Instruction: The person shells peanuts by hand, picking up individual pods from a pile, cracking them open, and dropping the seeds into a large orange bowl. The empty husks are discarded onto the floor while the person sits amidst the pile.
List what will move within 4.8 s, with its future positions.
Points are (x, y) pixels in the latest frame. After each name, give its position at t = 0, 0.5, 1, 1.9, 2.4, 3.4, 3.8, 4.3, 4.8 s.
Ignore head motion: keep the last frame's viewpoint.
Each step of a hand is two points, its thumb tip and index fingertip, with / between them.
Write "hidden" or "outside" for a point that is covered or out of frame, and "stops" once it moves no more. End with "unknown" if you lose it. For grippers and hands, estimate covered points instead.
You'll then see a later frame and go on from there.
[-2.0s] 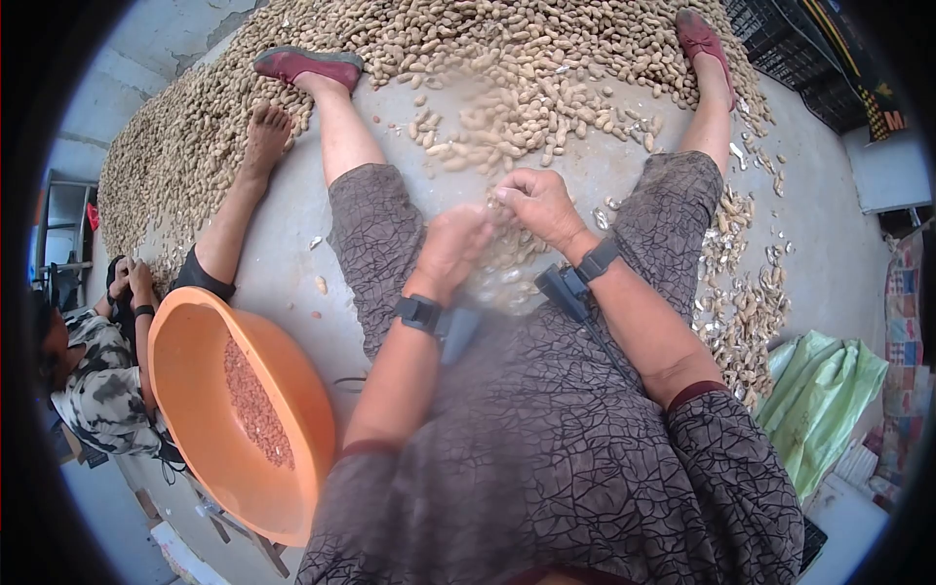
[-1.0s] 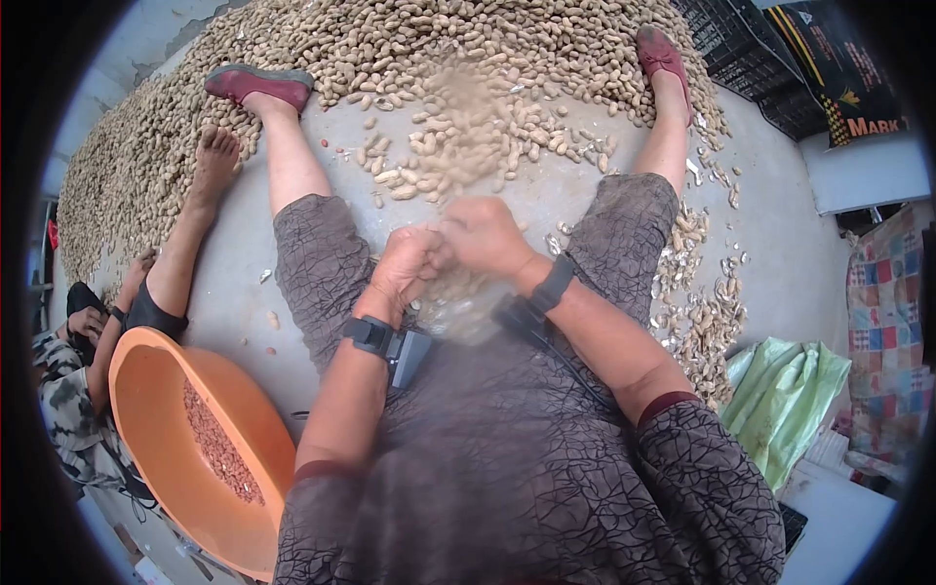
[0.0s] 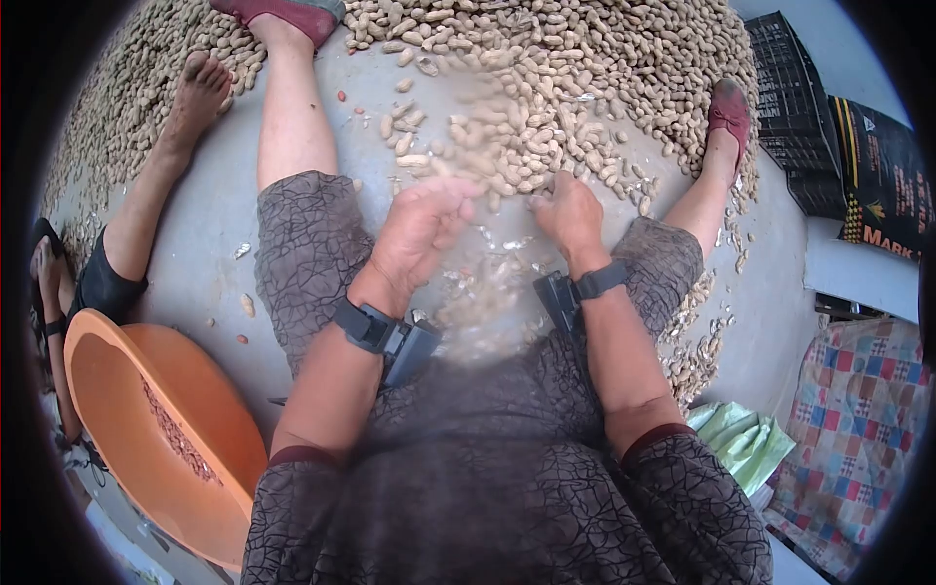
peanut pod: (543, 196) (537, 192) (485, 184) (494, 196) (499, 202) (494, 190) (485, 188) (483, 191) (471, 198)
left hand: (459, 186)/(475, 190) (458, 189)/(475, 195) (451, 181)/(469, 185) (486, 194)/(502, 185) (495, 216)/(515, 211) (481, 195)/(504, 190) (478, 187)/(494, 175) (478, 187)/(497, 180) (452, 169)/(486, 171)
right hand: (536, 197)/(552, 196) (537, 196)/(540, 194) (492, 190)/(503, 187) (494, 199)/(472, 186) (498, 203)/(476, 196) (488, 191)/(483, 204) (493, 182)/(491, 199) (488, 183)/(485, 201) (487, 186)/(478, 193)

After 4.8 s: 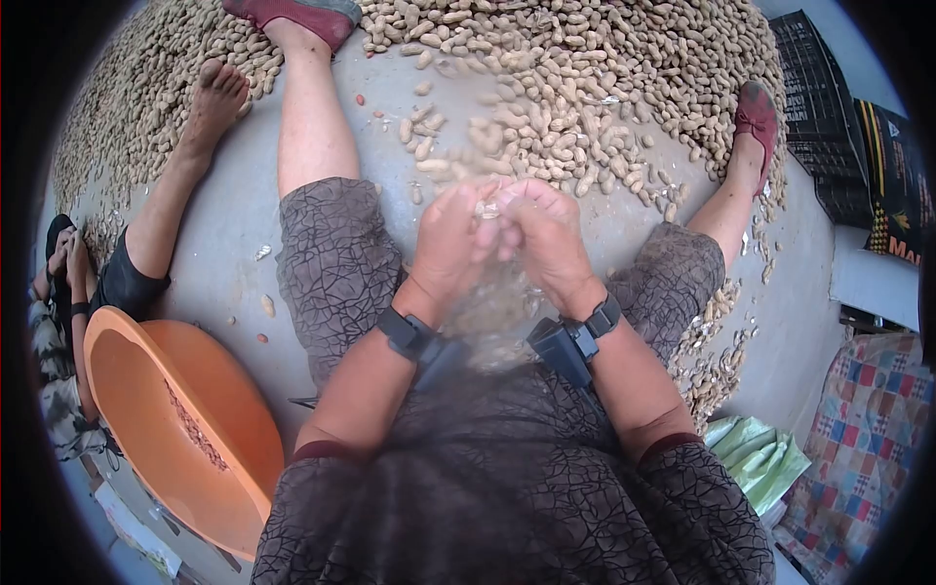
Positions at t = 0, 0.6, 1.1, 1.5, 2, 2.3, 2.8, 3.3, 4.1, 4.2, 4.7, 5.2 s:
peanut pod: (488, 208) (506, 208) (500, 216) (505, 208) (505, 211) (509, 206) (515, 212) (517, 214) (515, 214) (518, 213) (531, 213) hidden
left hand: (468, 179)/(505, 179) (497, 192)/(508, 203) (482, 198)/(494, 208) (484, 190)/(495, 203) (490, 202)/(504, 209) (493, 204)/(514, 203) (503, 211)/(517, 213) (506, 214)/(516, 218) (498, 210)/(507, 212) (496, 205)/(505, 207) (475, 184)/(489, 197) (455, 179)/(476, 176)
right hand: (504, 196)/(496, 203) (517, 193)/(512, 208) (501, 202)/(501, 212) (506, 208)/(506, 210) (504, 218)/(512, 211) (514, 205)/(508, 203) (523, 219)/(515, 208) (521, 223)/(515, 216) (520, 225)/(521, 219) (524, 222)/(525, 216) (533, 222)/(532, 219) (516, 224)/(511, 216)

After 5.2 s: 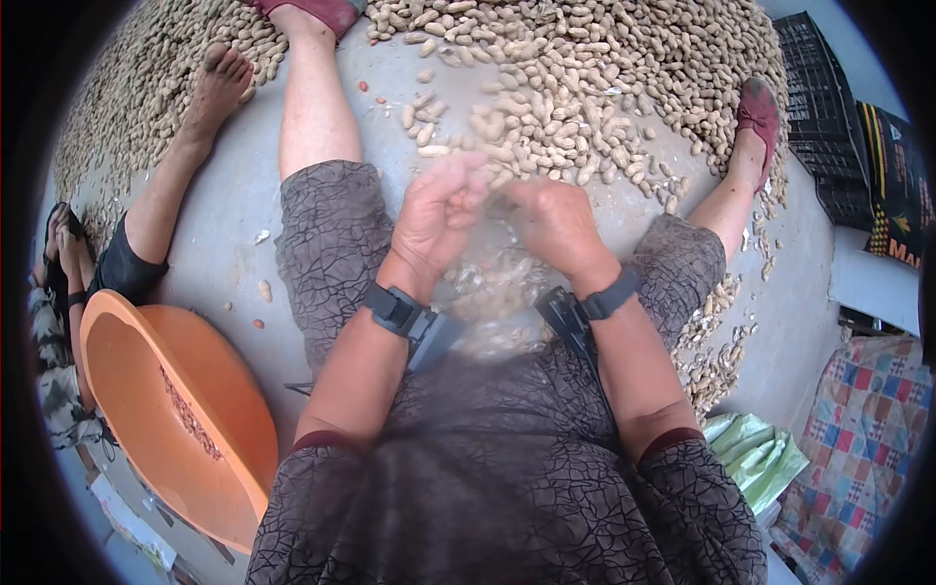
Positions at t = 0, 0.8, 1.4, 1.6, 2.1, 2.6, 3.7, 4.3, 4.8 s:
left hand: (456, 161)/(477, 160) (504, 189)/(519, 192) (514, 208)/(536, 181) (513, 218)/(539, 201) (509, 209)/(531, 200) (505, 192)/(521, 173) (477, 184)/(499, 176) (491, 188)/(509, 175) (483, 182)/(495, 184)
right hand: (516, 209)/(511, 201) (528, 181)/(515, 179) (514, 200)/(487, 193) (513, 202)/(491, 191) (510, 187)/(495, 192) (509, 187)/(504, 205) (498, 187)/(493, 203) (502, 184)/(500, 200) (482, 207)/(494, 201)

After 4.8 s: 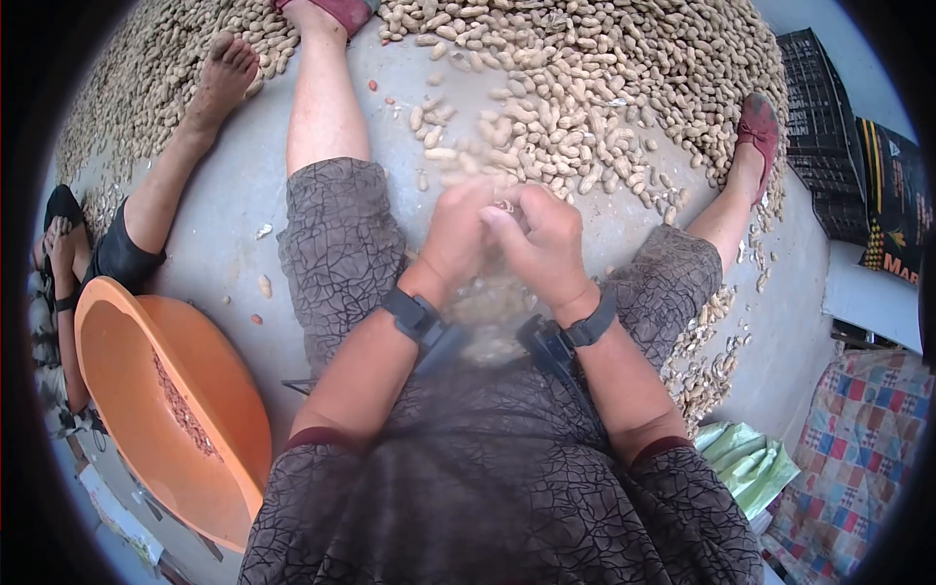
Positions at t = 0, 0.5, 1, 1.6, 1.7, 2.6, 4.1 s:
peanut pod: (505, 206) (511, 210) (545, 204) hidden hidden hidden hidden
peanut pod: hidden hidden hidden hidden hidden (523, 200) (507, 224)
left hand: (490, 186)/(503, 189) (498, 200)/(501, 214) (480, 173)/(490, 179) (110, 357)/(121, 351) (112, 383)/(121, 378) (500, 215)/(516, 197) (502, 229)/(509, 229)
right hand: (491, 210)/(503, 205) (502, 227)/(521, 209) (537, 205)/(537, 203) (508, 223)/(507, 223) (509, 221)/(505, 221) (525, 219)/(517, 224) (522, 231)/(509, 231)

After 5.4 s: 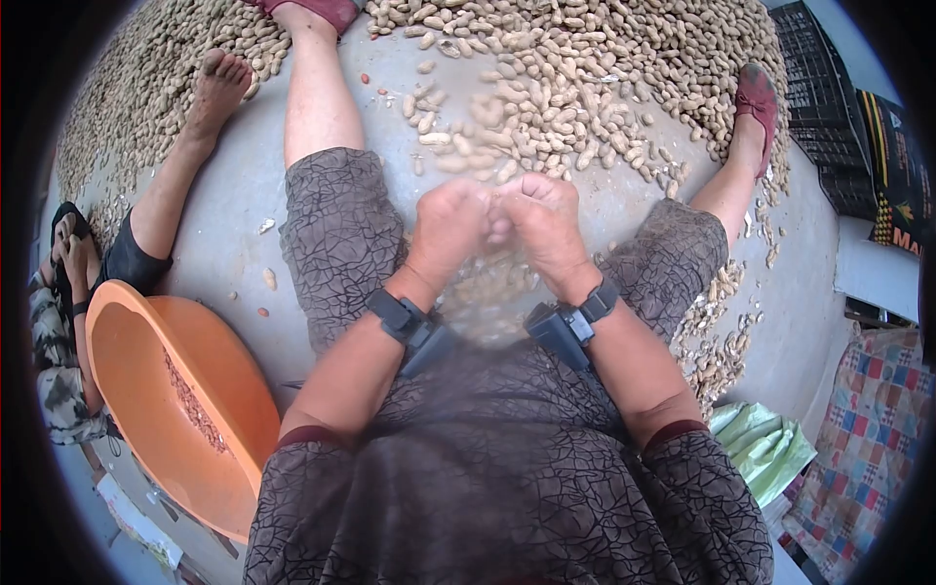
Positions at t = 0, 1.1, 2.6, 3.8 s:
peanut pod: (490, 196) (481, 197) (506, 207) hidden
left hand: (488, 193)/(492, 205) (472, 181)/(483, 191) (492, 194)/(505, 190) (499, 222)/(521, 202)
right hand: (501, 199)/(494, 205) (492, 215)/(483, 207) (520, 200)/(519, 203) (491, 208)/(480, 201)

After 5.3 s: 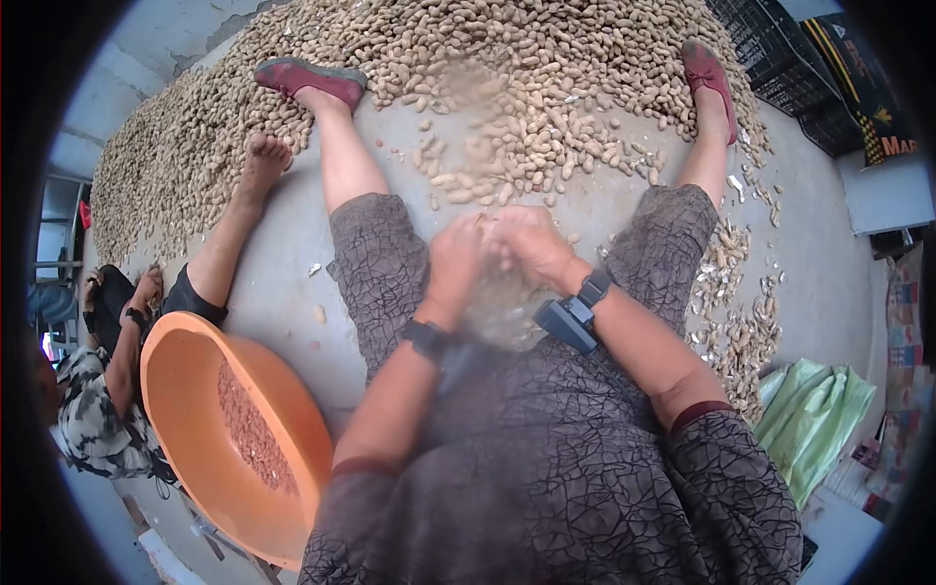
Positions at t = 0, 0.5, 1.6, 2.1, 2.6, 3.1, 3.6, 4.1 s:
peanut pod: hidden hidden (549, 182) (555, 187) (549, 203) (513, 234) hidden hidden
peanut pod: hidden hidden hidden hidden hidden hidden (571, 187) (511, 225)
left hand: (474, 229)/(485, 215) (477, 227)/(497, 216) (467, 235)/(480, 241) (472, 241)/(482, 244) (480, 238)/(489, 239) (509, 246)/(511, 242) (492, 256)/(501, 264) (499, 239)/(506, 242)
right hand: (490, 227)/(486, 232) (496, 231)/(486, 232) (542, 192)/(552, 184) (550, 193)/(557, 196) (549, 197)/(548, 202) (517, 228)/(518, 239) (565, 195)/(574, 192) (512, 241)/(518, 235)

